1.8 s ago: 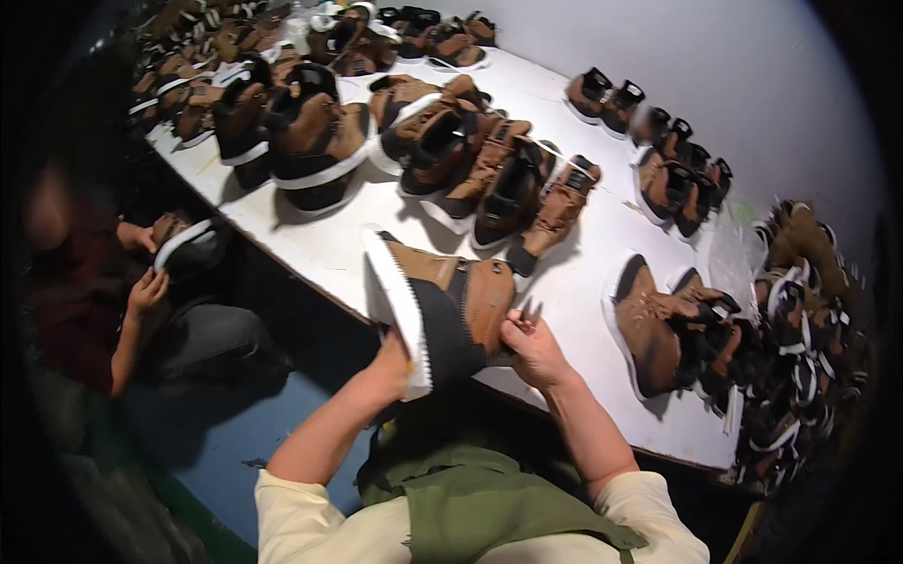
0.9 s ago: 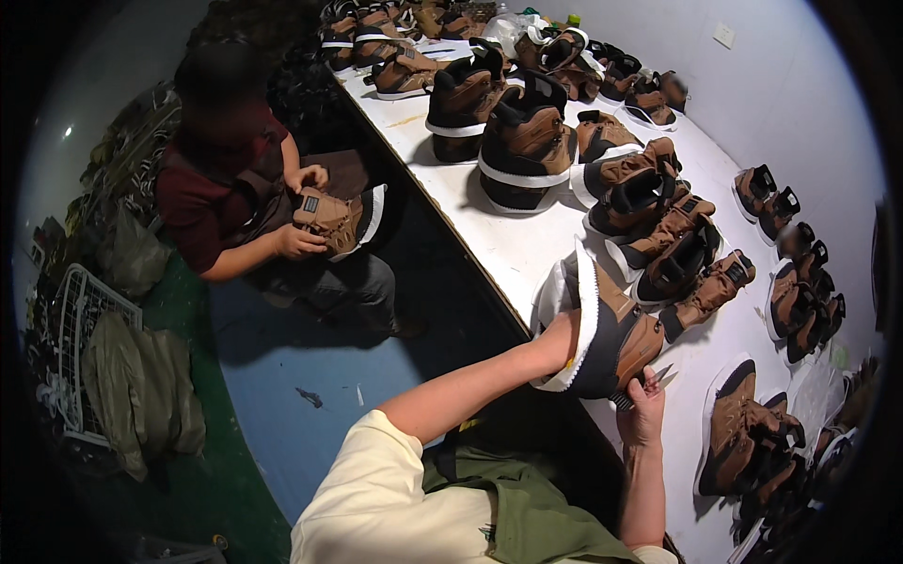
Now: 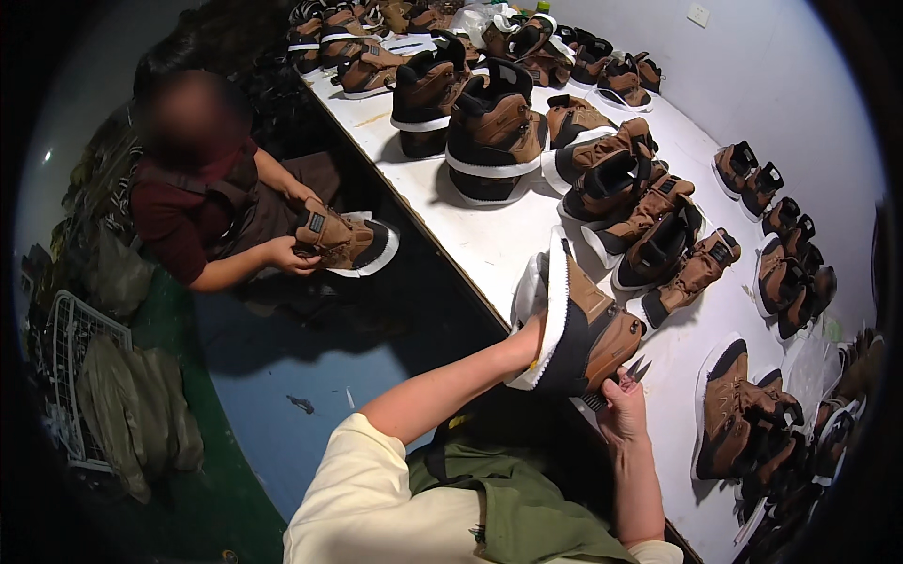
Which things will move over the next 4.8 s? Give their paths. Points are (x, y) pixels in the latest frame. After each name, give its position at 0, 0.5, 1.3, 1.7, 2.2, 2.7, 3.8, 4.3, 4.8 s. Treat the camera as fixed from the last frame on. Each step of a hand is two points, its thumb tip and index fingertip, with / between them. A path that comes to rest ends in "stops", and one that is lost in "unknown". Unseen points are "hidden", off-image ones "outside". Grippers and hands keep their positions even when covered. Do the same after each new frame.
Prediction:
brown high-top boot with white sole: (583, 324) (580, 331) (562, 331) (578, 346) (567, 349) (596, 355) (572, 361) (524, 362) (529, 363)
small metal thread snips: (635, 372) (635, 377) (627, 380) (604, 396) (601, 398) (627, 432) (586, 507) (576, 513) (566, 518)
left hand: (575, 353)/(590, 326) (580, 383)/(599, 337) (572, 398)/(588, 344) (587, 371)/(588, 315) (576, 390)/(580, 332) unknown
right hand: (603, 381)/(603, 359) (606, 382)/(605, 355) (587, 388)/(590, 373) (572, 411)/(572, 402) (566, 415)/(562, 390) (597, 412)/(617, 380) (576, 451)/(588, 445) (548, 477)/(552, 475) (550, 466)/(559, 462)

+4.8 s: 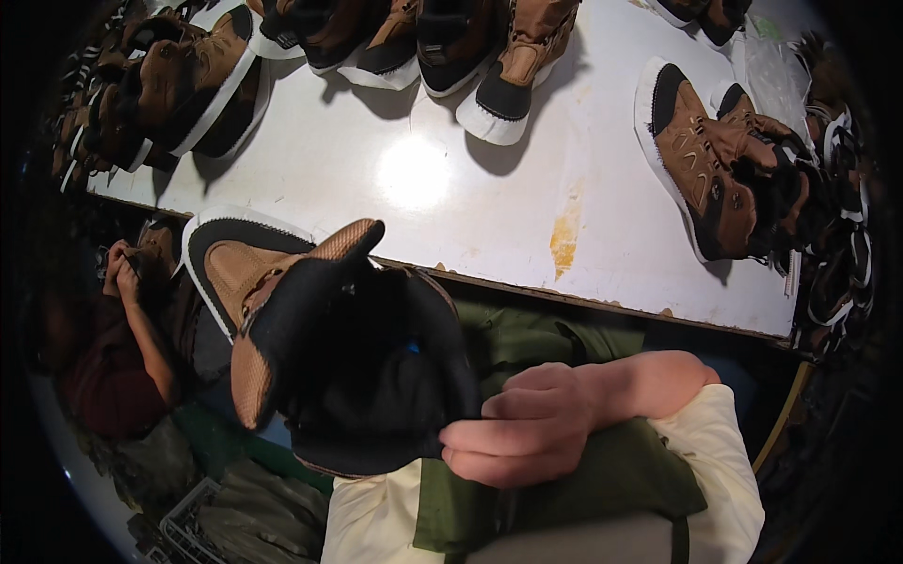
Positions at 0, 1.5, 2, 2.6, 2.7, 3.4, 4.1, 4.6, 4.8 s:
brown high-top boot with white sole: (339, 338) (338, 317) (402, 243) (431, 250) (429, 247) (434, 240) (431, 244) stops
small metal thread snips: (506, 508) (472, 431) (506, 434) (542, 405) (541, 408) (535, 402) (524, 411) stops
right hand: (462, 437)/(458, 442) (442, 396)/(442, 399) (494, 386)/(486, 381) (530, 365)/(524, 357) (527, 365)/(520, 356) (516, 361)/(514, 345) (519, 372)/(516, 363) stops

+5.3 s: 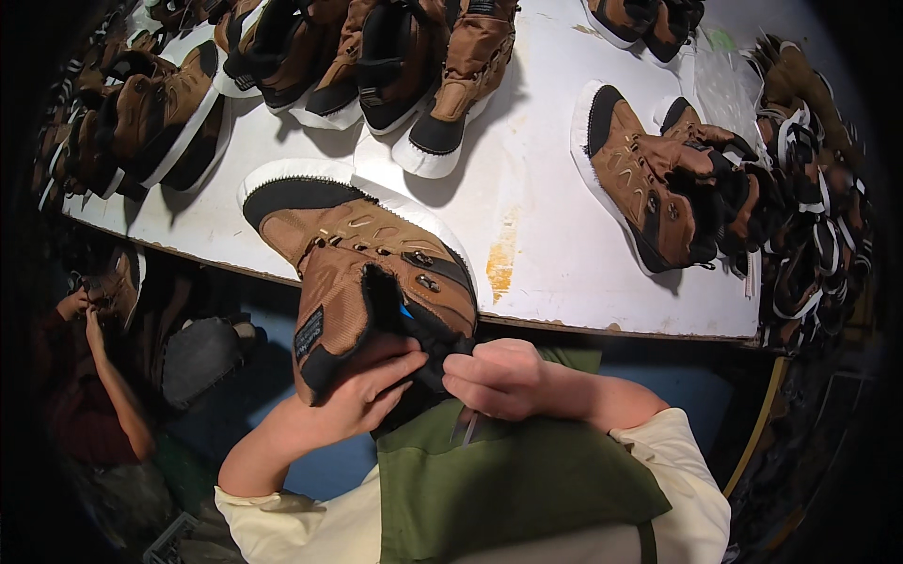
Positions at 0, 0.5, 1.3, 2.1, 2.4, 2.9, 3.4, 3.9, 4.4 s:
brown high-top boot with white sole: (371, 279) (368, 285) (370, 277) (76, 459) (68, 446) (63, 410) (68, 373) (68, 356) (75, 346)
small metal thread snips: (466, 426) (468, 425) (472, 422) (295, 416) (285, 428) (226, 403) (201, 379) (202, 357) (199, 351)
left hand: (401, 388)/(418, 358) (404, 390)/(426, 354) (401, 388)/(414, 359) (261, 392)/(247, 372) (254, 398)/(247, 391) (214, 367)/(203, 358) (196, 348)/(189, 341) (191, 332)/(178, 327) (196, 323)/(182, 310)
right hand: (453, 409)/(447, 381) (459, 396)/(453, 382) (461, 394)/(456, 379) (281, 394)/(257, 384) (265, 404)/(232, 392) (217, 373)/(189, 370) (195, 358)/(175, 354) (195, 340)/(176, 336) (195, 334)/(175, 331)

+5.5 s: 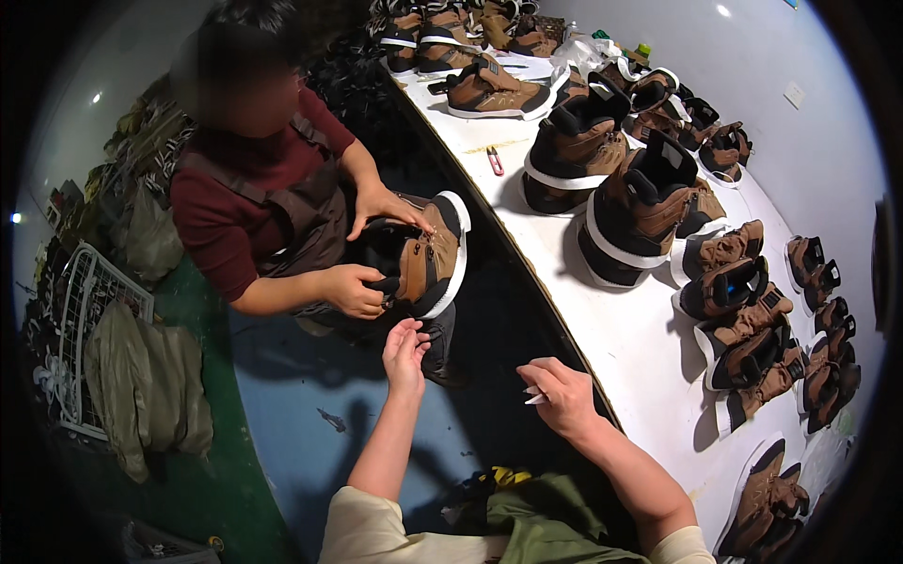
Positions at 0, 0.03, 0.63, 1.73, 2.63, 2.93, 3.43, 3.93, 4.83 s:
brown high-top boot with white sole: (420, 264) (420, 264) (420, 264) (420, 264) (420, 264) (420, 264) (420, 264) (457, 384) (525, 461)
small metal thread snips: (536, 395) (537, 395) (538, 413) (546, 418) (543, 426) (544, 427) (546, 430) (550, 430) (552, 444)
left hand: (410, 328)/(410, 317) (411, 329)/(412, 319) (408, 348)/(412, 344) (417, 375)/(421, 371) (414, 377)/(418, 374) (417, 378)/(421, 375) (422, 380)/(426, 378) (430, 390)/(431, 387) (484, 468)/(489, 468)
right hand: (528, 384)/(521, 368) (528, 385)/(522, 370) (527, 400)/(522, 387) (535, 407)/(532, 393) (536, 418)/(532, 404) (538, 420)/(533, 406) (540, 423)/(534, 409) (544, 424)/(540, 411) (540, 448)/(532, 454)

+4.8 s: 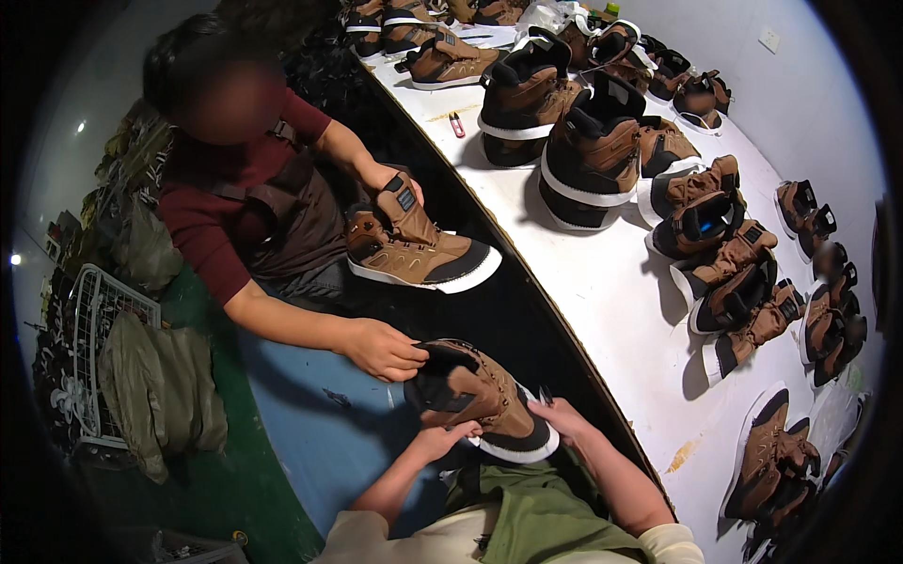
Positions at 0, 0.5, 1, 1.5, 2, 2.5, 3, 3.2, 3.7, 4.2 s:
brown high-top boot with white sole: (477, 398) (513, 408) (599, 458) (554, 361) (582, 364) (626, 372) (655, 307) (660, 287) (651, 290) (651, 290)
brown high-top boot with white sole: (415, 248) (415, 248) (415, 248) (415, 248) (415, 248) (415, 248) (415, 248) (415, 248) (386, 343) (373, 365)
small metal thread snips: (539, 399) (600, 412) (715, 419) (732, 465) (561, 461) (665, 437) (666, 375) (698, 330) (546, 352) (376, 355)
left hand: (470, 424)/(476, 425) (451, 419)/(458, 406) (541, 376)/(564, 382) (442, 346)/(496, 338) (467, 381)/(477, 362) (568, 428)/(547, 417) (331, 363)/(354, 362) (343, 364)/(362, 367) (356, 381)/(367, 375) (329, 380)/(346, 363)
right hand: (526, 403)/(521, 410) (561, 439)/(549, 421) (690, 449)/(677, 430) (700, 447)/(696, 436) (529, 476)/(544, 451) (631, 432)/(626, 418) (668, 376)/(670, 355) (692, 339)/(698, 309) (449, 363)/(456, 341) (357, 378)/(384, 362)

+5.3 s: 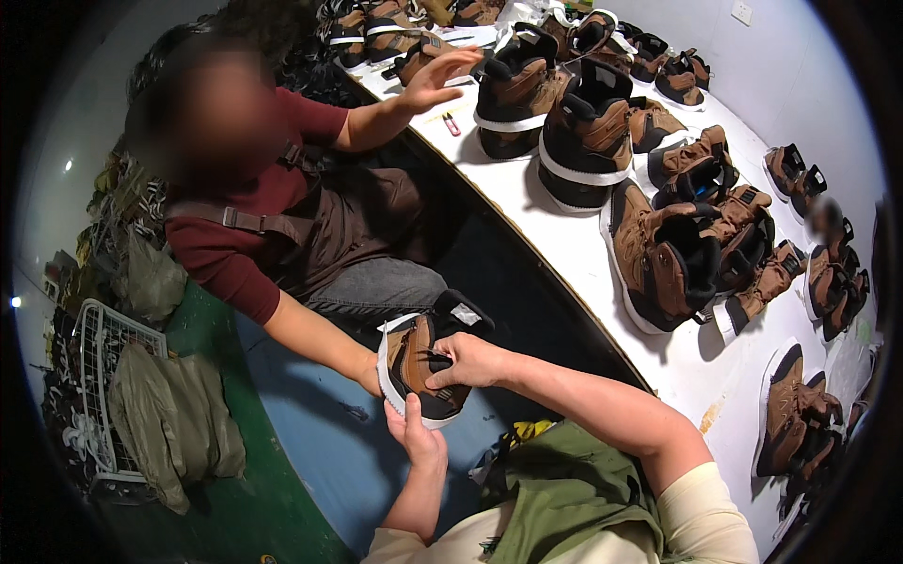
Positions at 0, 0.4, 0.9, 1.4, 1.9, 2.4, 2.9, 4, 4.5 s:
brown high-top boot with white sole: (659, 257) (659, 257) (659, 257) (657, 253) (619, 289) (685, 309) (759, 420) (742, 397) (741, 403)
brown high-top boot with white sole: (420, 369) (428, 333) (410, 291) (393, 211) stops
small metal thread snips: (435, 358) (440, 334) (524, 328) (653, 299) (673, 378) (683, 467) hidden (783, 454) (787, 449)
left hand: (412, 394)/(397, 377) (401, 370)/(386, 351) (353, 316)/(361, 297) (499, 316)/(501, 300) (551, 301)/(576, 297) (630, 327)/(643, 318) (712, 382)/(716, 389) (711, 382)/(713, 387) (709, 389)/(710, 388)
right hand: (427, 386)/(429, 372) (427, 365)/(445, 354) (526, 322)/(533, 300) (659, 313)/(661, 300) (646, 415)/(650, 388) (682, 463)/(694, 440) (770, 486)/(786, 473) (774, 455)/(788, 455) (778, 458)/(785, 451)

